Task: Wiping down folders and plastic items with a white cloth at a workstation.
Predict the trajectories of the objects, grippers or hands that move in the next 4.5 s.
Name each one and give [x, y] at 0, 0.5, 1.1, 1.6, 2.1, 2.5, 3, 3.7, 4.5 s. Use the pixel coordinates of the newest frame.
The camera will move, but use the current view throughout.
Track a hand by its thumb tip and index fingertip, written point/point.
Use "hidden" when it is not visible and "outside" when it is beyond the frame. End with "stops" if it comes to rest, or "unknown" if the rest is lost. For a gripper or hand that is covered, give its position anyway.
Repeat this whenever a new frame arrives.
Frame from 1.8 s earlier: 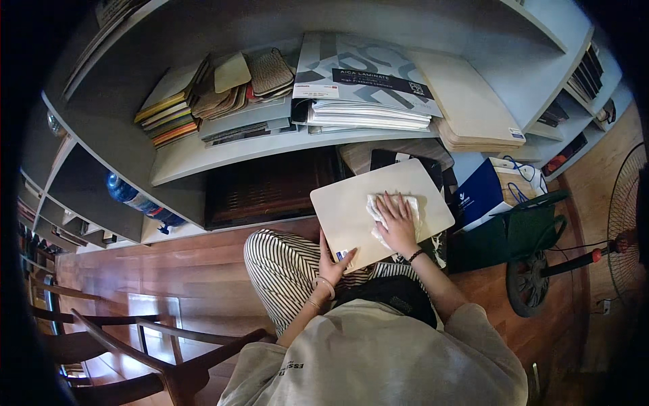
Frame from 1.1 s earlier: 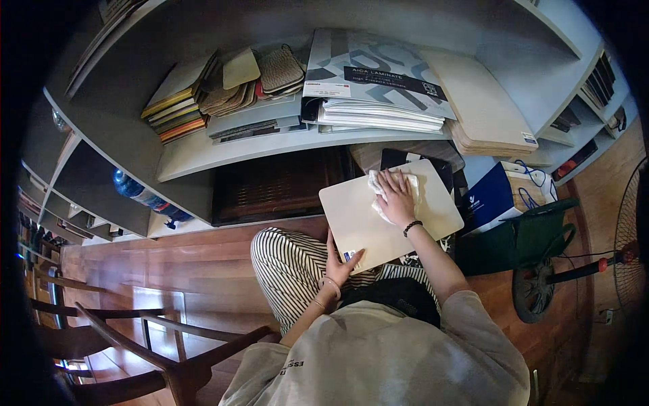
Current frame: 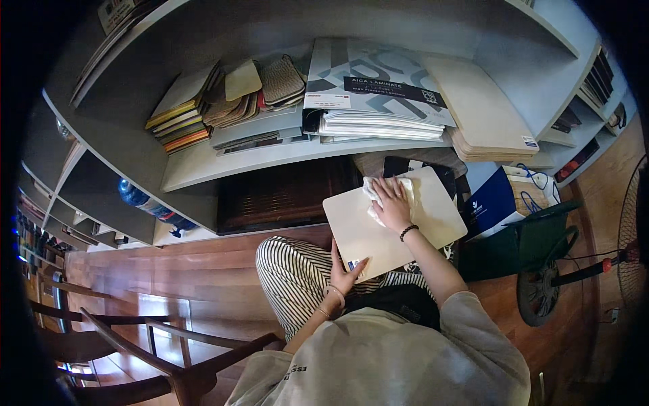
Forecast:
white cloth: [389, 198] [400, 221] [409, 200] [415, 223] [417, 193] [419, 224] [425, 192] [426, 217] [430, 215]
right hand: [375, 201]/[374, 179] [387, 234]/[385, 210] [393, 203]/[395, 183] [401, 232]/[402, 208] [401, 197]/[405, 176] [403, 232]/[408, 209] [409, 196]/[413, 175] [411, 223]/[415, 200] [416, 222]/[420, 201]

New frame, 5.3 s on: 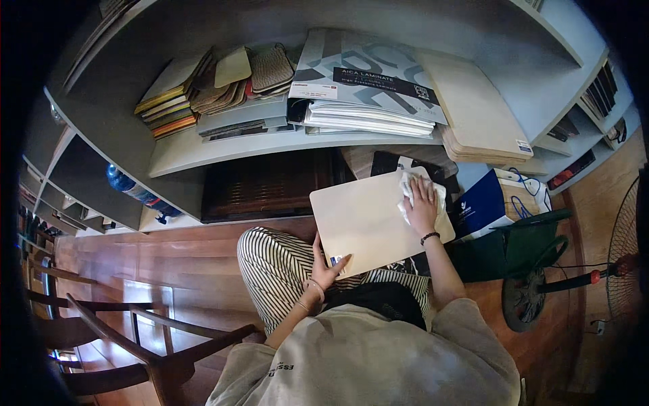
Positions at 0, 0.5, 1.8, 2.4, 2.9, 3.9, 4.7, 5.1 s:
white cloth: [422, 193] [431, 222] [402, 194] [386, 196] [371, 197] hidden [379, 239] [401, 250]
right hand: [405, 199]/[413, 179] [418, 227]/[422, 205] [385, 196]/[390, 174] unknown

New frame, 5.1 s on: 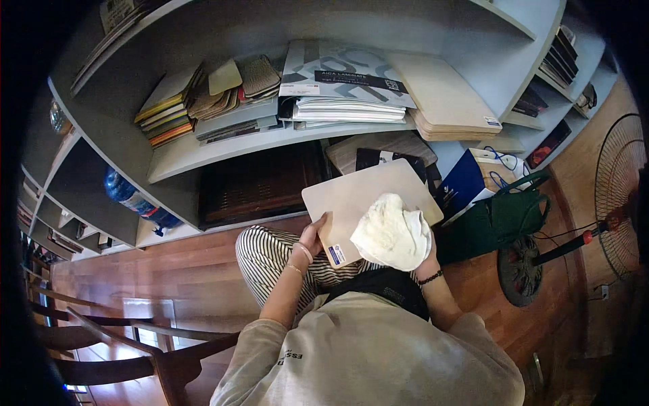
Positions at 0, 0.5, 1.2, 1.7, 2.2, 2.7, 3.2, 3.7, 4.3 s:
beige laminate sample board: [369, 208] [390, 208] [428, 236] [493, 213] [470, 158] [458, 109] [439, 88] stops
white cloth: [391, 233] [429, 269] [480, 290] [542, 284] [527, 173] [469, 190] [455, 160] [448, 182] [368, 227]
left hand: [326, 214]/[334, 216] [368, 215]/[367, 210] [379, 296]/[384, 277] [405, 262]/[429, 238] [445, 207]/[454, 191] [458, 150]/[456, 157] [345, 230]/[344, 231] [346, 253]/[348, 248] [348, 251]/[351, 243]
right hand: [421, 221]/[408, 213] [447, 247]/[439, 239] [467, 281]/[464, 262] [539, 265]/[530, 251] [527, 178]/[515, 170] [482, 176]/[481, 169] [461, 131]/[462, 137] [456, 159]/[459, 158] [356, 251]/[348, 229]

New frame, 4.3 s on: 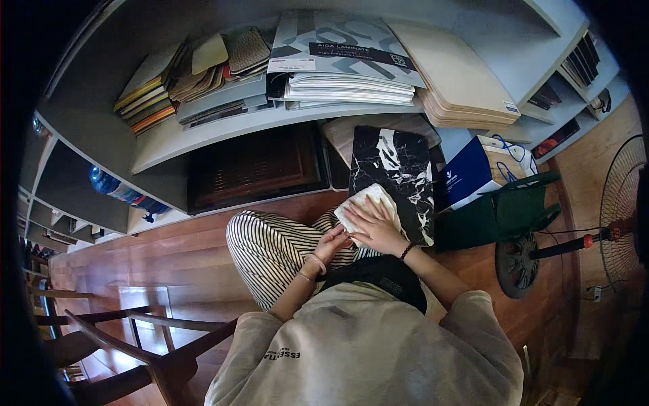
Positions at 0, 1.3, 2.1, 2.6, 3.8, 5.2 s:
white cloth: [367, 211] [393, 193] [397, 207] [395, 207] hidden [393, 214]
left hand: [344, 233]/[348, 224] [258, 391]/[246, 374] [172, 396]/[145, 386] [178, 390]/[137, 367] [193, 392]/[117, 346] [361, 218]/[355, 209]
right hand: [353, 236]/[345, 212] [380, 200]/[379, 179] [390, 213]/[382, 195] [386, 213]/[380, 194] unknown

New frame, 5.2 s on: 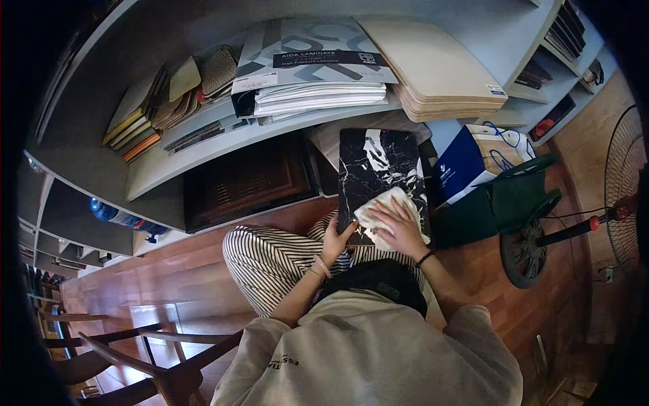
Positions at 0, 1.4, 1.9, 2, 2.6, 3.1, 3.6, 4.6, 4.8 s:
white cloth: [386, 216] [404, 206] [408, 199] [409, 195] [409, 195] [409, 194] [410, 210] stops
left hand: [355, 223]/[349, 214] [356, 224]/[349, 215] [355, 223]/[348, 215] [357, 223]/[351, 216] [353, 224]/[349, 216] [354, 223]/[349, 216] [381, 224]/[369, 204] [353, 226]/[355, 233] [345, 217]/[336, 208]
right hand: [377, 231]/[372, 210] [392, 217]/[390, 197] [398, 206]/[394, 186] [397, 200]/[395, 180] unknown

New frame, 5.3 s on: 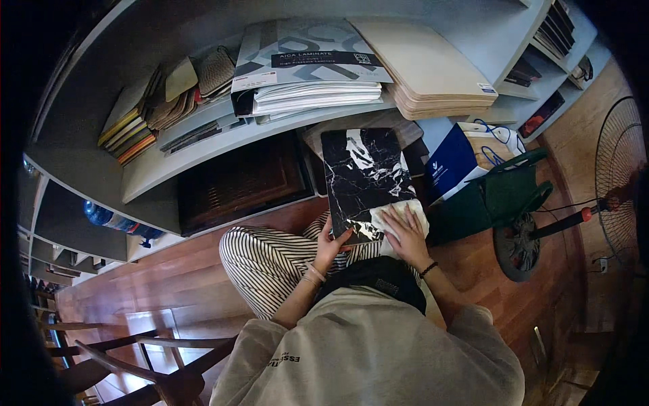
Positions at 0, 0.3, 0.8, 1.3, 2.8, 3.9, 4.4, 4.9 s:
white cloth: [401, 223] [401, 193] [388, 208] [382, 174] [360, 207] [351, 189] [348, 183] [349, 174]
right hand: [388, 234]/[384, 214] [388, 196]/[387, 176] [379, 221]/[371, 201] [365, 180]/[361, 161] [352, 221]/[338, 204] [343, 201]/[328, 187] [338, 194]/[327, 177] [337, 184]/[327, 167]

